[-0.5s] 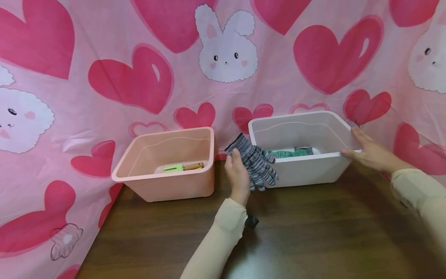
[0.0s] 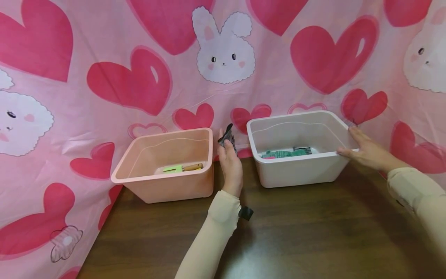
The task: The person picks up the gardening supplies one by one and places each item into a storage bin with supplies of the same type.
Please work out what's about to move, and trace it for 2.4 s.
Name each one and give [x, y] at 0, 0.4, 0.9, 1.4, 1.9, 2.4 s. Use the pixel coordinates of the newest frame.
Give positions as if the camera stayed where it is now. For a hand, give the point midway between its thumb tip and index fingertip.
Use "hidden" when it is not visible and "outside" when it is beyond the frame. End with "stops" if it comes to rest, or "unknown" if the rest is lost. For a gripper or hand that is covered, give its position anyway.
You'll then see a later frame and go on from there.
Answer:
gray striped knit glove: [228, 139] [243, 124] [248, 124] [255, 128] [262, 136] [274, 154]
left hand: [224, 133] [241, 117] [253, 110] [261, 101] [277, 106] [330, 139]

